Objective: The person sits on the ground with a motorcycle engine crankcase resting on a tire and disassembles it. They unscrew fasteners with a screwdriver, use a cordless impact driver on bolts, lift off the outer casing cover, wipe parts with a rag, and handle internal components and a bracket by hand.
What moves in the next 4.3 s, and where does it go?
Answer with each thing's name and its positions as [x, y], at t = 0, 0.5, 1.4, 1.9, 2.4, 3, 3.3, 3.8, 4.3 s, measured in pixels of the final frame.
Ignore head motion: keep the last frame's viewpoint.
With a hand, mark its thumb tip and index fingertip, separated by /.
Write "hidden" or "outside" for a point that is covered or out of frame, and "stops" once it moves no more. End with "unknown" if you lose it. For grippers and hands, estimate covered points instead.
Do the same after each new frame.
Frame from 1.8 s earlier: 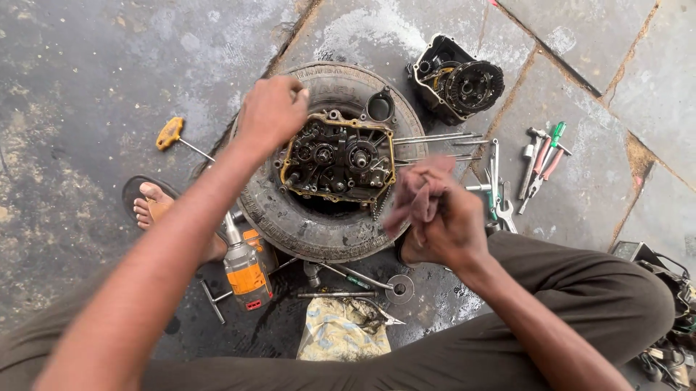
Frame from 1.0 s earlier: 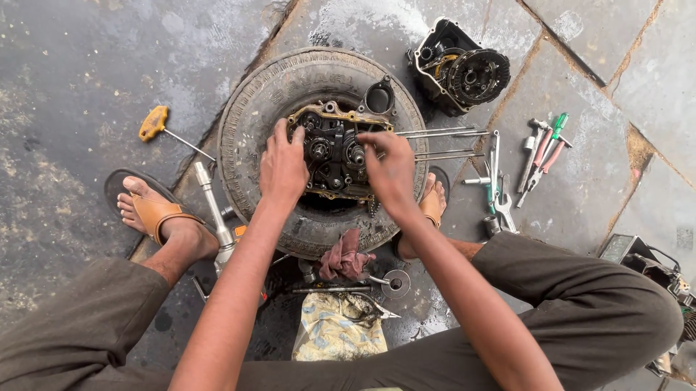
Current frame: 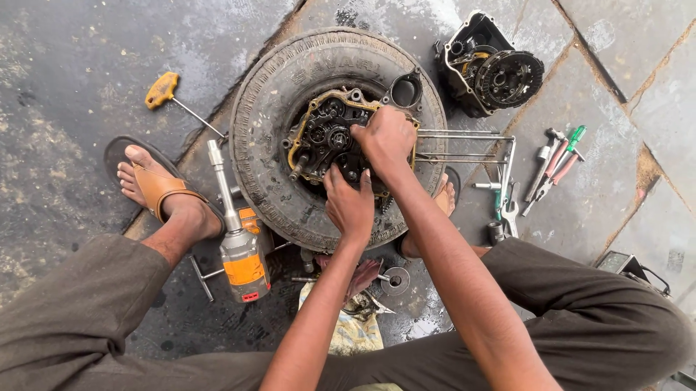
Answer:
left hand: [368, 174]/[333, 167] [344, 171]/[337, 166] [328, 119]/[335, 104] [331, 120]/[329, 101] [336, 122]/[328, 101] [333, 123]/[310, 97] [329, 128]/[318, 110] [327, 125]/[327, 112] [325, 128]/[329, 112]
right hand: [354, 131]/[376, 134] [354, 134]/[372, 141] [353, 133]/[372, 139] [353, 125]/[374, 112] [354, 126]/[357, 117] [353, 126]/[351, 115] [351, 127]/[352, 114] [348, 126]/[352, 123] [356, 131]/[354, 122]

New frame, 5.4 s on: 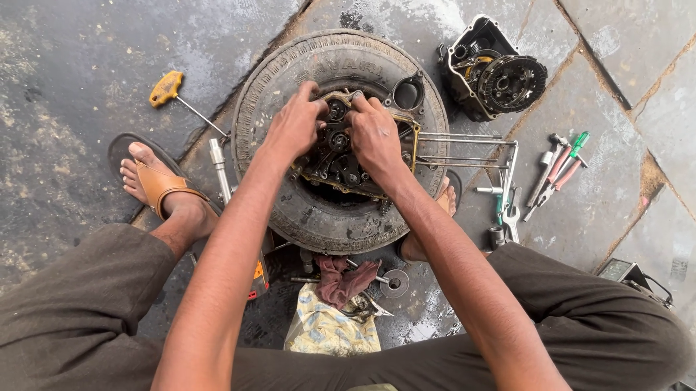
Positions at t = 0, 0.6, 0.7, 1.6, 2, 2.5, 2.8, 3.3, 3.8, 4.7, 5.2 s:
left hand: [315, 125]/[326, 113] [319, 127]/[321, 118] [319, 126]/[321, 119] [319, 130]/[327, 111] [323, 124]/[319, 114] [321, 112]/[322, 110] [318, 122]/[325, 115] [315, 127]/[326, 121] [312, 128]/[327, 122] [318, 122]/[322, 123] [346, 170]/[335, 159]
right hand: [347, 132]/[347, 121] [343, 127]/[334, 122] [345, 126]/[334, 119] [346, 123]/[336, 112] [340, 126]/[338, 116] [347, 120]/[349, 108] [348, 121]/[347, 110] [346, 121]/[348, 109] [346, 129]/[345, 113] stops

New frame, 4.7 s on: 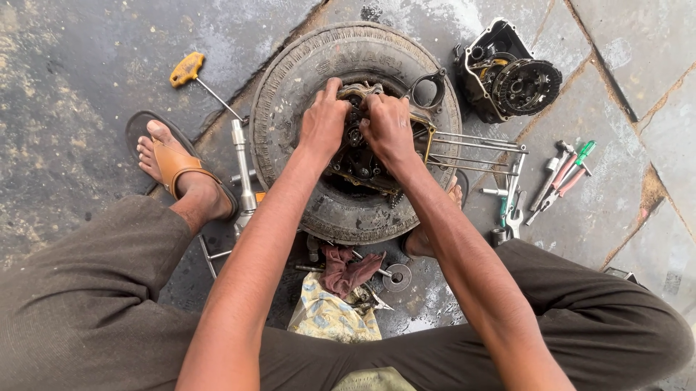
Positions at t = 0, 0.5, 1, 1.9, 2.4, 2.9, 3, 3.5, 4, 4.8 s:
left hand: [340, 114]/[344, 115] [366, 162]/[356, 151] [346, 150]/[356, 166] [350, 154]/[350, 156] [356, 164]/[348, 159] [374, 159]/[350, 144] [372, 157]/[350, 149] [376, 157]/[358, 159] [376, 158]/[364, 162] [379, 163]/[362, 163]
right hand: [366, 123]/[366, 109] [366, 118]/[367, 106] [368, 120]/[367, 107] [364, 119]/[364, 106] [364, 117]/[365, 102] [363, 117]/[366, 102] [363, 117]/[367, 105] [406, 107]/[414, 111] stops

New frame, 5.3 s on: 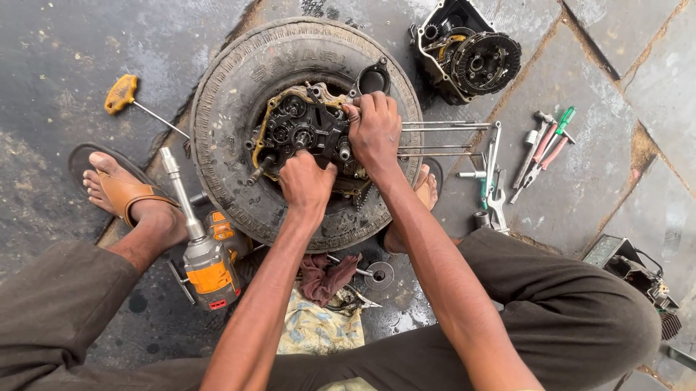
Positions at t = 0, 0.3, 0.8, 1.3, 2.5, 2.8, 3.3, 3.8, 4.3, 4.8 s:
engine crankcase with long studs: [319, 139] [319, 137] [322, 136] [327, 138] [335, 139] [342, 134] [346, 133] [342, 137] [341, 135] [341, 149]
gear shift shaft with black lever arm: [321, 159] [312, 157] [306, 160] [307, 165] [315, 171] [316, 170] [315, 172] [312, 173] [318, 171] [162, 224]
left hand: [332, 165]/[310, 165] [325, 161]/[308, 167] [320, 164]/[308, 169] [320, 163]/[302, 166] [319, 148]/[321, 158] [316, 148]/[318, 156] [319, 148]/[319, 156] [317, 152]/[315, 162] [323, 154]/[320, 160] [104, 167]/[155, 192]
right hand: [343, 103]/[355, 103] [343, 103]/[355, 103] [342, 103]/[355, 103] [343, 102]/[356, 102] [346, 101]/[361, 103] [345, 101]/[361, 103] [348, 100]/[364, 101] [348, 101]/[363, 102] [346, 104]/[361, 104] [355, 110]/[368, 110]

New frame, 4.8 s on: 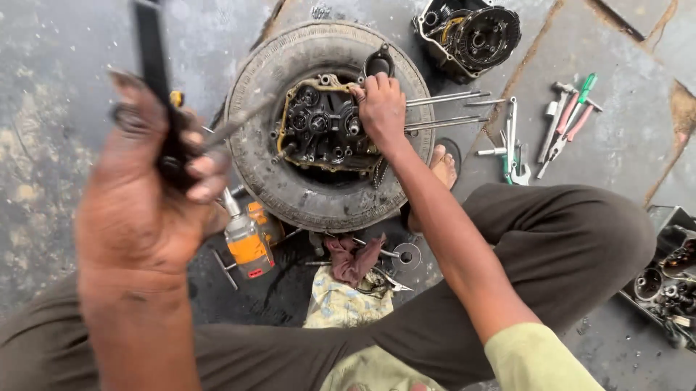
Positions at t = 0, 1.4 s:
engine crankcase with long studs: [336, 125] [308, 133]
gear shift shaft with black lever arm: [174, 157] [395, 144]
left hand: [128, 105]/[168, 136] [265, 133]/[305, 122]
right hand: [352, 96]/[364, 96] [386, 165]/[382, 126]

